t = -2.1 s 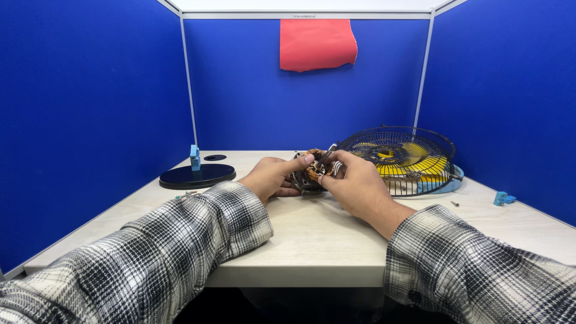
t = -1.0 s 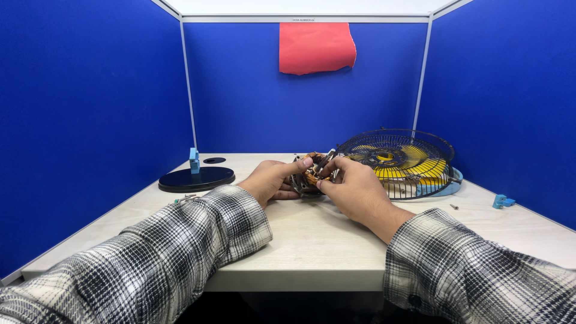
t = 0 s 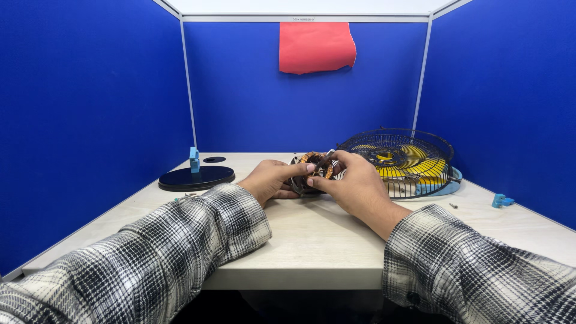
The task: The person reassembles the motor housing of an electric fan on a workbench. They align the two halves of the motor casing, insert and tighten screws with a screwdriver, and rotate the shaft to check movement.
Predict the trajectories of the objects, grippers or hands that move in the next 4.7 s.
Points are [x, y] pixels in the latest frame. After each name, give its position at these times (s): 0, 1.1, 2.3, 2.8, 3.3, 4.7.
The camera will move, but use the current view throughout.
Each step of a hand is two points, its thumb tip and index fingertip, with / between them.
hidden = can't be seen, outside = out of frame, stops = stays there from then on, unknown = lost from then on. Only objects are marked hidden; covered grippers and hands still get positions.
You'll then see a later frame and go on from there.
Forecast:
motor body with copper windings and shaft: [312, 172] [283, 163] [284, 165] [284, 164] [282, 168] [283, 172]
perforated metal motor end cover: hidden [310, 172] [310, 182] [324, 149] [301, 161] [302, 155]
left hand: [311, 165]/[300, 178] [278, 150]/[268, 165] [282, 156]/[267, 167] [282, 156]/[270, 169] stops
right hand: [309, 183]/[326, 166] [301, 192]/[317, 159] [303, 189]/[321, 168] [314, 164]/[332, 128] [303, 185]/[299, 137] [299, 171]/[307, 130]

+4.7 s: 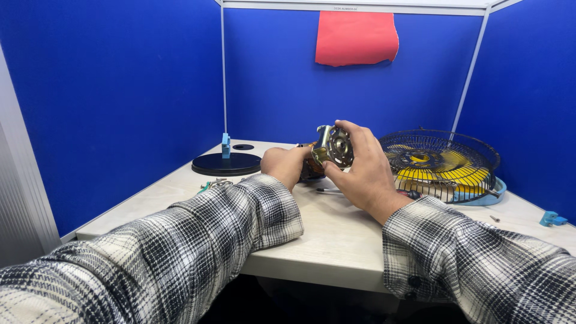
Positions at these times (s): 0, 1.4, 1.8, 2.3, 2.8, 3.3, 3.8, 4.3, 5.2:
perforated metal motor end cover: [333, 148] [333, 151] [329, 151] [332, 154] [333, 157] [331, 161] [332, 164] [331, 167] [336, 166]
left hand: [313, 149]/[300, 161] [309, 150]/[300, 160] [312, 150]/[299, 159] [311, 152]/[303, 160] [309, 155]/[308, 159] [298, 142]/[300, 153] [306, 145]/[304, 153] [309, 147]/[312, 156] [315, 157]/[319, 163]
right hand: [328, 164]/[340, 122] [326, 169]/[343, 142] [334, 170]/[336, 144] [327, 168]/[344, 141] [322, 177]/[341, 136] [320, 170]/[350, 148] [320, 169]/[352, 157] [316, 175]/[349, 156] [321, 166]/[351, 163]

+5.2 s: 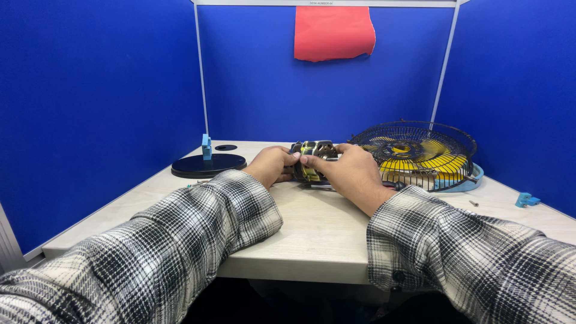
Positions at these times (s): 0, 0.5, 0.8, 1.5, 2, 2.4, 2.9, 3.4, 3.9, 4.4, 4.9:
motor body with copper windings and shaft: [297, 163] [296, 162] [296, 163] [295, 162] [295, 163] [295, 163] [295, 161] [305, 154] [305, 157] [307, 154] [313, 154]
perforated metal motor end cover: [317, 160] [316, 160] [316, 160] [315, 160] [314, 161] [314, 160] [297, 141] [299, 153] [306, 150] [309, 148] [315, 149]
left hand: [297, 153]/[301, 158] [294, 153]/[297, 157] [296, 154]/[299, 158] [294, 154]/[295, 156] [295, 151]/[296, 156] [315, 151]/[310, 164] [286, 132]/[289, 142] [287, 137]/[303, 146] [295, 127]/[305, 145] [302, 129]/[306, 147] [304, 130]/[310, 149]
right hand: [302, 161]/[332, 157] [299, 164]/[329, 157] [301, 157]/[328, 174] [299, 163]/[325, 159] [297, 163]/[325, 170] [303, 163]/[325, 161] [323, 140]/[324, 150] [306, 153]/[315, 160] [316, 146]/[316, 160] [312, 154]/[316, 158] [310, 155]/[319, 158]

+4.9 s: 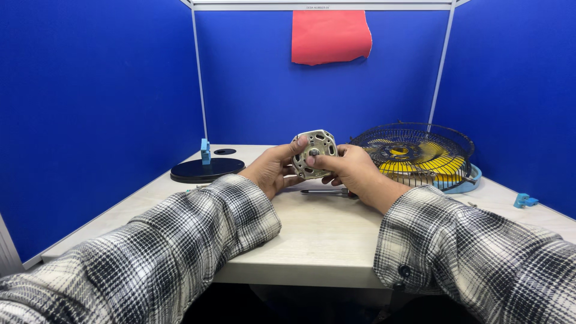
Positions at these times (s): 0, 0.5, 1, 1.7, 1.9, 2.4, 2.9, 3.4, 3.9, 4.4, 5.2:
motor body with copper windings and shaft: [312, 158] [315, 163] [305, 165] [307, 178] [307, 177] [304, 176] [305, 170] [315, 165] [312, 168] [312, 168] [312, 177]
perforated metal motor end cover: [314, 154] [316, 146] [308, 144] [307, 162] [307, 160] [304, 160] [305, 157] [315, 145] [313, 146] [310, 157] [309, 156]
left hand: [303, 135]/[309, 153] [310, 146]/[316, 160] [298, 132]/[306, 154] [309, 146]/[307, 167] [308, 143]/[306, 166] [311, 146]/[303, 167] [305, 142]/[304, 163] [306, 143]/[312, 166] [308, 142]/[305, 168] [299, 139]/[306, 161] [301, 137]/[303, 166]
right hand: [309, 160]/[319, 162] [316, 149]/[321, 161] [304, 157]/[315, 169] [300, 179]/[318, 182] [301, 175]/[318, 179] [296, 177]/[310, 177] [295, 180]/[305, 167] [308, 160]/[315, 158] [310, 158]/[314, 163] [309, 167]/[317, 161] [306, 160]/[309, 166]

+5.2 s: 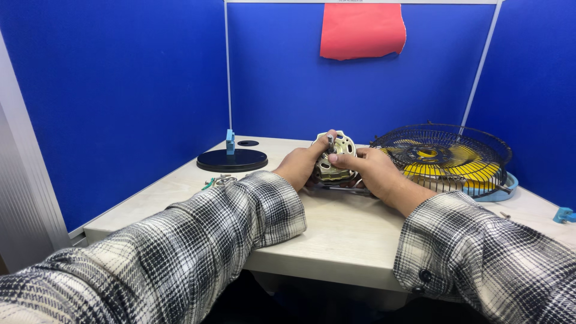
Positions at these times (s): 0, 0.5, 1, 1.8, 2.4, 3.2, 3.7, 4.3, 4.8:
motor body with copper windings and shaft: [337, 175] [334, 175] [334, 176] [334, 174] [336, 165] [335, 151] stops
perforated metal motor end cover: [335, 153] [333, 153] [334, 155] [335, 156] [336, 154] [328, 161] stops
left hand: [328, 133]/[327, 163] [329, 134]/[319, 166] [331, 134]/[320, 164] [337, 138]/[327, 163] [338, 137]/[328, 161] [323, 123]/[328, 150] [318, 119]/[324, 150] [312, 115]/[325, 142] [304, 113]/[313, 147]
right hand: [333, 156]/[334, 163] [332, 158]/[334, 165] [331, 159]/[333, 166] [329, 160]/[334, 166] [326, 171]/[346, 155] [311, 188]/[343, 145] [308, 191]/[340, 147] [311, 189]/[338, 144] [311, 185]/[333, 148]

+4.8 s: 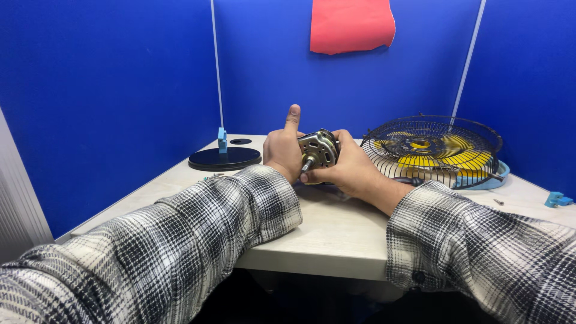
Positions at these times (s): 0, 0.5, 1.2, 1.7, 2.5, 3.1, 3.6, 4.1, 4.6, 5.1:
motor body with copper windings and shaft: [326, 146] [328, 147] [335, 144] [328, 150] [314, 145] [313, 151] [310, 156] stops
perforated metal motor end cover: [316, 153] [320, 153] [337, 134] [332, 142] [324, 161] stops
small silver screw: hidden hidden hidden hidden hidden hidden hidden hidden [311, 128] [321, 140]
left hand: [293, 107]/[304, 141] [287, 106]/[317, 135] [324, 127]/[320, 143] [318, 126]/[317, 148] [326, 146]/[309, 143] [322, 171]/[306, 159] [309, 153]/[294, 134] [243, 179]/[255, 174] [309, 132]/[311, 132] [318, 141]/[319, 136]
right hand: [303, 179]/[324, 142] [308, 166]/[329, 140] [327, 141]/[332, 136] [319, 147]/[333, 158] [334, 167]/[343, 163] [340, 165]/[345, 143] [348, 169]/[345, 149] [357, 150]/[352, 145] [322, 148]/[326, 132] [329, 145]/[332, 143]

